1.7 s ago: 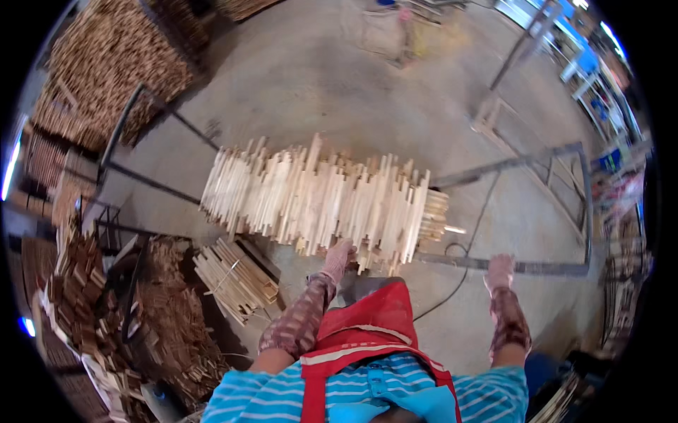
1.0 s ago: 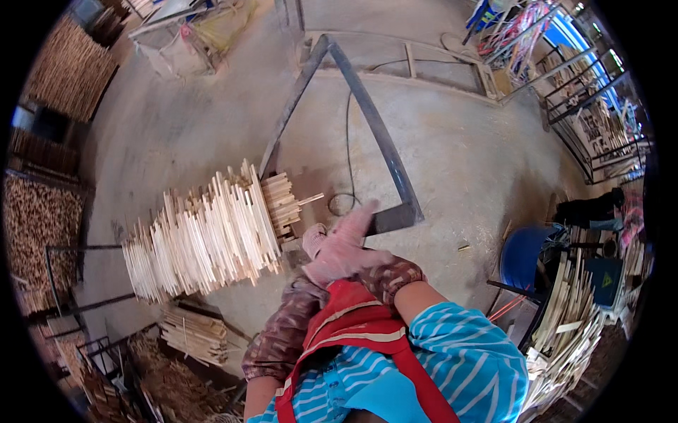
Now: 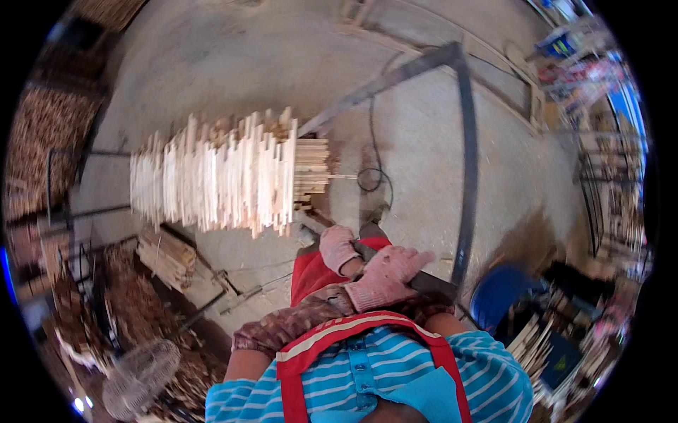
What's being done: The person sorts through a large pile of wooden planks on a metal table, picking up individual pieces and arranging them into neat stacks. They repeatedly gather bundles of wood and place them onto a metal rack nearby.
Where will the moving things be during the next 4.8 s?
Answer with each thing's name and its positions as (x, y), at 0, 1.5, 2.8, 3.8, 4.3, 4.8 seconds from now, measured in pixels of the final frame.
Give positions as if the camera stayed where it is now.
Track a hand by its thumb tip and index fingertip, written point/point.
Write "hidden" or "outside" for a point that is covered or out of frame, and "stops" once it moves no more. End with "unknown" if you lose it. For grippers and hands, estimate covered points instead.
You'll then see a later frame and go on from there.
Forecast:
metal rack loaded with wood strips: (233, 178) (202, 197) (233, 200) stops
left hand: (417, 292)/(430, 256) (316, 229)/(315, 220) (287, 273)/(286, 256) (372, 355)/(379, 348) (360, 415)/(368, 409) (363, 398)/(371, 388)
right hand: (331, 245)/(334, 235) (357, 222)/(358, 220) (321, 288)/(326, 281) (317, 365)/(316, 360) (311, 379)/(310, 379) (362, 388)/(362, 387)

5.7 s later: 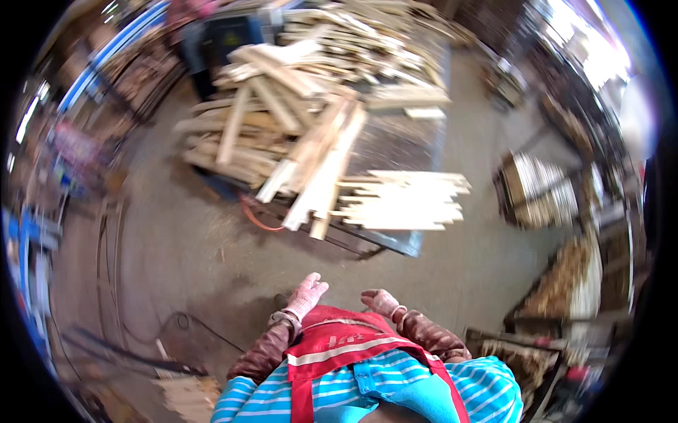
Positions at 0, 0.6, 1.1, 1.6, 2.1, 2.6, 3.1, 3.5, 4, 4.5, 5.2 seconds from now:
bundle of thin wood strips: (403, 200) (403, 200) (393, 211) (404, 216) (392, 236) (325, 317) (244, 412) outside outside outside outside
left hand: (325, 284)/(318, 274) (405, 240)/(395, 248) (387, 232)/(382, 245) (398, 229)/(391, 242) (399, 247)/(389, 252) (330, 337)/(326, 347) outside outside outside outside outside
right hand: (364, 299)/(363, 294) (432, 282)/(431, 278) (415, 190)/(414, 171) (416, 202)/(413, 201) (407, 221)/(399, 213) (343, 295)/(332, 285) (260, 395)/(248, 380) outside outside outside outside

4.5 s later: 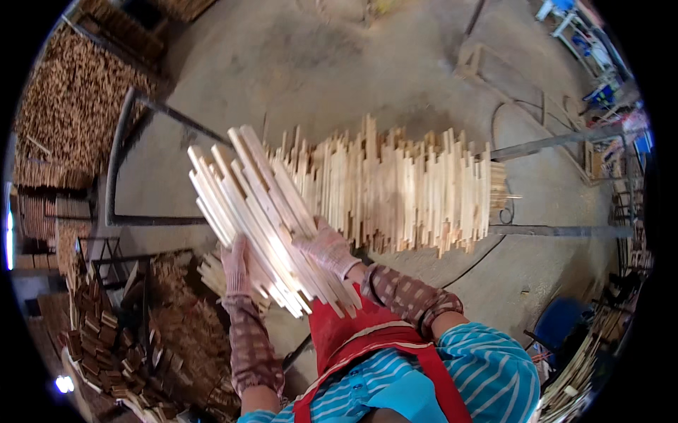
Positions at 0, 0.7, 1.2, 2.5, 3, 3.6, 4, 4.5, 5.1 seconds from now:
bundle of thin wood strips: (270, 222) (310, 191) (309, 192) hidden hidden hidden hidden hidden hidden
left hand: (241, 237)/(235, 233) (291, 190)/(280, 191) (293, 191)/(280, 190) (354, 231)/(353, 228) (444, 311)/(445, 307) (490, 395)/(492, 388) outside outside outside
right hand: (296, 242)/(314, 227) (322, 214)/(333, 216) (350, 272)/(361, 270) (381, 340)/(373, 343) (435, 394)/(431, 391) (399, 411)/(397, 412) outside outside outside

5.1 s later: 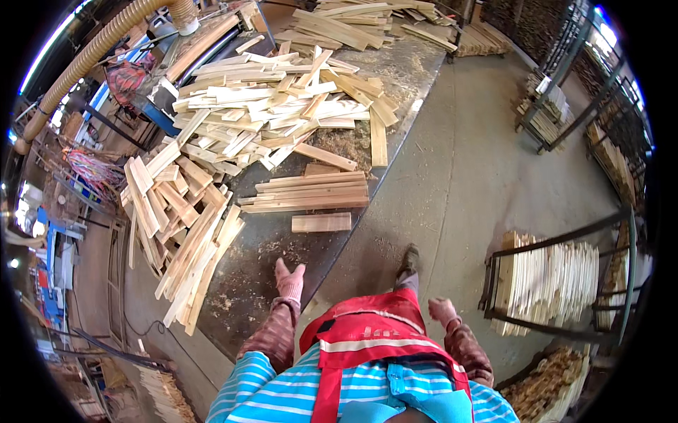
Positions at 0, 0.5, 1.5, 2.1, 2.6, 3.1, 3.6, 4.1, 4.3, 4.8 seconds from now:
long pale wooden plank: hidden hidden (217, 103) (217, 103) (234, 105) (237, 126) (235, 113) (245, 179) (281, 257) (271, 296)
narrow pale wooden plank: hidden hidden (227, 77) (227, 77) (227, 77) (223, 84) (244, 55) (244, 172) (269, 255) (265, 299)
left hand: (302, 266)/(278, 259) (330, 201)/(325, 201) (284, 89)/(268, 99) (272, 88)/(268, 91) (278, 101)/(272, 104) (279, 122)/(275, 125) (286, 115)/(274, 123) (299, 170)/(273, 194) (332, 245)/(311, 265) (311, 311)/(311, 322)
right hand: (430, 300)/(428, 305) (392, 144)/(389, 145) (271, 79)/(270, 78) (257, 88)/(250, 80) (267, 85)/(264, 80) (262, 89)/(259, 87) (285, 81)/(279, 86) (269, 106)/(255, 104) (225, 91)/(218, 85) (221, 94)/(219, 88)

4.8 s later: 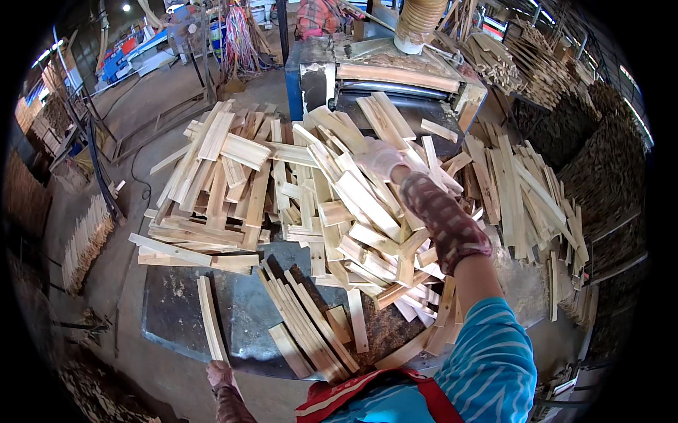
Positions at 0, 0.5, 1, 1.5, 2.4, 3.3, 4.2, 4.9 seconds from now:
yellowish wooden plank: (344, 132) (349, 183) (314, 272) (283, 304) (215, 327) (224, 326) stops
tan wooden plank: (377, 148) (377, 148) (380, 156) (289, 285) (224, 333) (231, 327) stops
wide short wooden board: (381, 123) (381, 123) (381, 123) (381, 123) (413, 168) (441, 256) hidden hidden
left hand: (223, 362)/(217, 364) (280, 315)/(255, 294) (311, 276)/(322, 272) (301, 315)/(289, 302) (225, 350)/(202, 340) (253, 318)/(230, 302) (316, 373)/(297, 367) (393, 211)/(370, 190)
right hand: (363, 160)/(369, 148) (362, 239)/(364, 209) (380, 201)/(387, 183) (319, 344)/(313, 320) (401, 180)/(405, 170) (442, 287)/(436, 283) (564, 212)/(569, 210) (453, 223)/(449, 213)

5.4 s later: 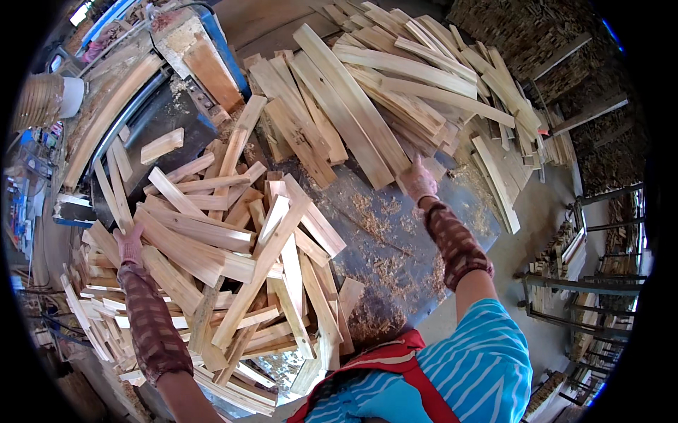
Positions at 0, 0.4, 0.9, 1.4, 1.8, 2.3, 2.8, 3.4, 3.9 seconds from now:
pair of long wooden boards: (353, 109) (344, 112) (332, 104) (324, 162) (165, 255) (86, 317) (87, 310) stops
slim pinkish wooden slat: (120, 190) (132, 228) (196, 284) (196, 284) (196, 284) (196, 284) (196, 284) (196, 284) (212, 276)
left hand: (138, 225)/(121, 226) (162, 282)/(143, 271) (201, 338)/(175, 327) (296, 319)/(270, 294) (285, 338)/(244, 319) (105, 334)/(90, 333) (115, 285)/(115, 290) (111, 284)/(109, 278) (144, 355)/(136, 346)
right hand: (403, 170)/(415, 154) (383, 170)/(397, 147) (372, 170)/(387, 140) (350, 258)/(351, 235) (301, 374)/(286, 345) (276, 378)/(262, 359) (264, 347)/(255, 332) (251, 347)/(250, 340) (235, 302)/(224, 270)

